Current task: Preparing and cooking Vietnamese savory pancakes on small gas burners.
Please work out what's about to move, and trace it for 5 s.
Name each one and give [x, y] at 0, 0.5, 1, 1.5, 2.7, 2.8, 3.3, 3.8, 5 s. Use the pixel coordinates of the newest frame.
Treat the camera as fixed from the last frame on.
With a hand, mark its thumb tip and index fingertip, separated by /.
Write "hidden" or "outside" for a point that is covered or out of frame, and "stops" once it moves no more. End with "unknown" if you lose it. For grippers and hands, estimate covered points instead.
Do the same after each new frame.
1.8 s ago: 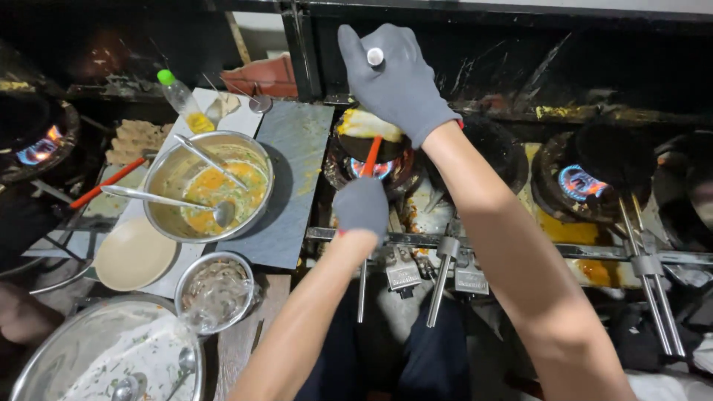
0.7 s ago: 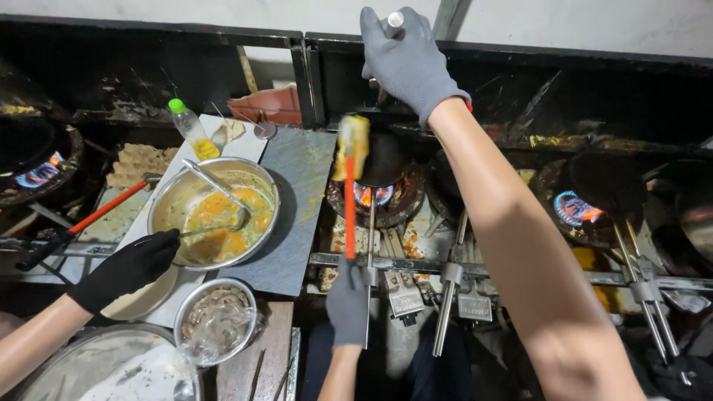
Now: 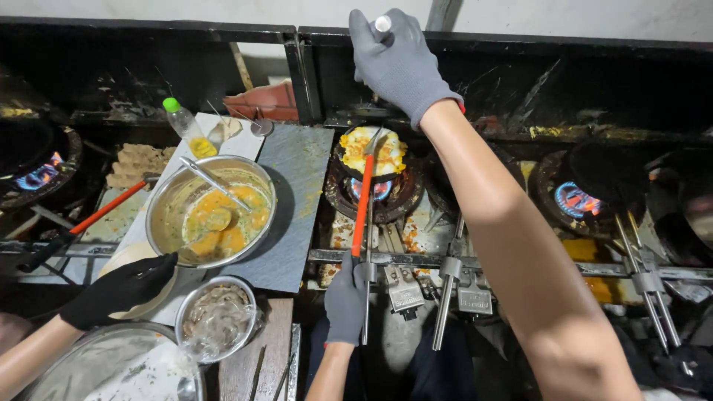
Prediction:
orange-handled metal spatula: [362, 206] [297, 228] stops
round black pan lid with long steel handle: [379, 69] [381, 89] [374, 93] [393, 91] [394, 94] [401, 87] [392, 52] [392, 55] [396, 58]
small steel egg ladle: [216, 185] [216, 185] [193, 185] [204, 213] [200, 211] [211, 196] [345, 129] [361, 118] [368, 130]
left hand: [359, 269]/[349, 252] [295, 283]/[285, 267] [198, 174]/[198, 182] [206, 207]/[207, 204] [161, 210]/[180, 214] [164, 192]/[185, 200] [311, 127]/[316, 139] [354, 120]/[356, 123] [353, 136]/[348, 135]
right hand: [353, 21]/[374, 45] [366, 27]/[383, 46] [382, 34]/[394, 69] [411, 41]/[412, 62] [407, 53]/[415, 51] [405, 35]/[414, 39] [389, 1]/[390, 12] outside/[384, 10] outside

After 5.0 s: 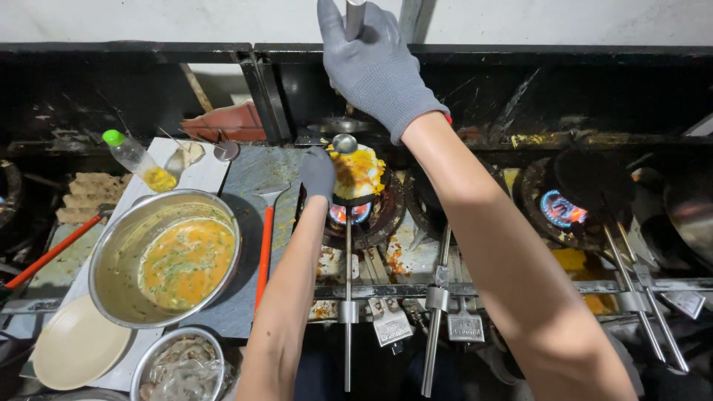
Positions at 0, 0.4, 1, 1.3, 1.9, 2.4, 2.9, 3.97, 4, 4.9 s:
round black pan lid with long steel handle: [351, 84] [351, 53] [340, 52] [343, 51] [348, 57] [354, 96] [349, 194] [350, 201] [349, 201] [344, 197]
small steel egg ladle: [335, 148] [340, 173] [324, 162] [317, 168] [333, 155] [311, 161] [191, 291] [163, 288] stops
left hand: [319, 155]/[314, 153] [328, 176]/[324, 171] [307, 165]/[310, 170] [314, 179]/[308, 174] [319, 158]/[320, 153] [307, 196]/[305, 180] [180, 305]/[185, 307] [364, 356]/[358, 361] [365, 356]/[358, 361] [356, 353]/[354, 361]
right hand: [327, 12]/[334, 17] [323, 23]/[333, 23] [310, 29]/[336, 56] [318, 42]/[331, 40] [317, 44]/[333, 49] [316, 63]/[334, 96] [342, 229]/[343, 245] [345, 317]/[351, 313] [345, 317]/[351, 313] [355, 334]/[345, 330]

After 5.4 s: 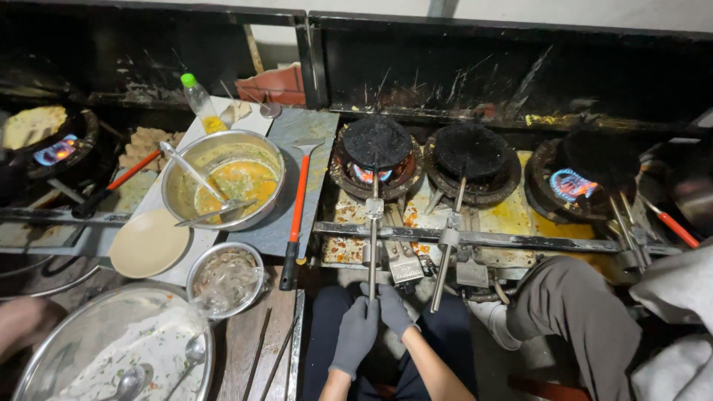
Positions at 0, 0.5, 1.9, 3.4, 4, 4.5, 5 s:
orange-handled metal spatula: [297, 212] [297, 212] [297, 212] [297, 212] [316, 221] [336, 259] [334, 257]
round black pan lid with long steel handle: [375, 167] [380, 166] [395, 165] [379, 172] stops
left hand: [373, 301]/[370, 308] [243, 395]/[236, 387] [423, 167]/[418, 167] [277, 389]/[263, 370] [320, 287]/[320, 291] [331, 333]/[339, 340] [328, 328]/[315, 314]

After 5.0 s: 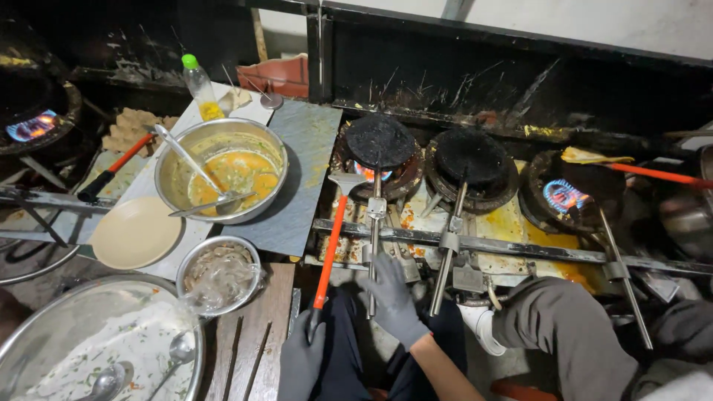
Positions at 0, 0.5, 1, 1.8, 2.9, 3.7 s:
orange-handled metal spatula: [331, 254] [339, 249] [361, 234] [367, 189] [287, 235] [287, 235]
round black pan lid with long steel handle: [378, 166] [376, 174] [385, 161] [391, 155] [415, 110] [430, 76]
yellow savory pancake: hidden hidden hidden [381, 150] [381, 150] [387, 125]
left hand: [322, 326]/[308, 312] [328, 319]/[318, 305] [352, 296]/[344, 284] [364, 227]/[358, 225] unknown
right hand: [369, 289]/[367, 274] [356, 294]/[358, 289] [368, 262]/[370, 256] [385, 229]/[385, 232] [417, 81]/[410, 115] [429, 38]/[420, 81]

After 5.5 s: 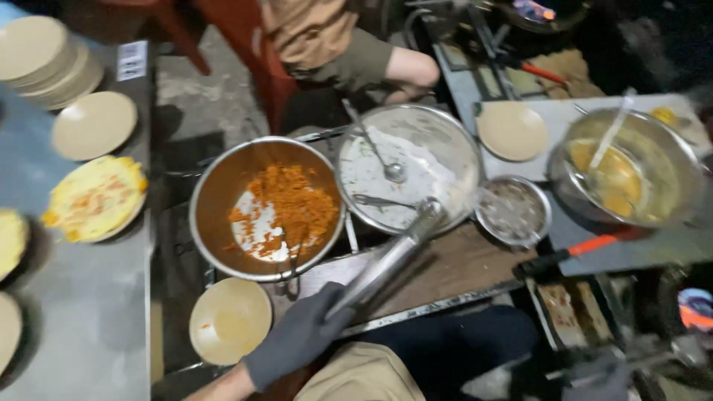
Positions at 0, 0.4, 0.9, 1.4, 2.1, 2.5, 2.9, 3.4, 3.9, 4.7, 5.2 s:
round black pan lid with long steel handle: [674, 343] outside outside outside outside outside outside outside outside outside outside
small steel batter ladle: [392, 203] [392, 203] [396, 215] [431, 200] [367, 216] [365, 218] [463, 229] outside outside outside outside
left hand: [344, 303]/[340, 286] [421, 256]/[411, 256] [369, 215]/[365, 209] [440, 193]/[443, 189] [343, 206]/[350, 211] [332, 205]/[344, 211] [434, 211]/[445, 220] outside outside outside [691, 254]/[707, 265]
right hand: [602, 385]/[588, 381] [603, 379]/[598, 378] [583, 383]/[586, 381] [588, 384]/[583, 382] [602, 380]/[596, 387] [615, 390]/[610, 394] outside outside outside outside outside

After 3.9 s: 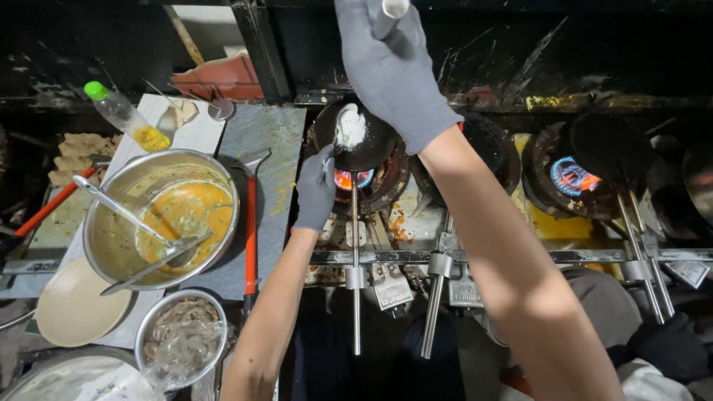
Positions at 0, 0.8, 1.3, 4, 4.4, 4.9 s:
round black pan lid with long steel handle: [381, 31] [378, 31] [365, 100] [369, 190] [357, 153] [360, 117]
small steel batter ladle: [339, 139] [336, 133] [282, 177] outside outside hidden
long dark metal tongs: hidden hidden hidden outside [287, 267] [322, 165]
left hand: [331, 161]/[329, 147] [313, 151]/[320, 145] [236, 218]/[253, 204] outside [284, 288]/[276, 267] [316, 185]/[311, 173]
right hand: outside/[347, 34] outside/[345, 45] [360, 48]/[367, 106] [381, 206]/[383, 210] [331, 122]/[335, 149] [318, 80]/[329, 127]

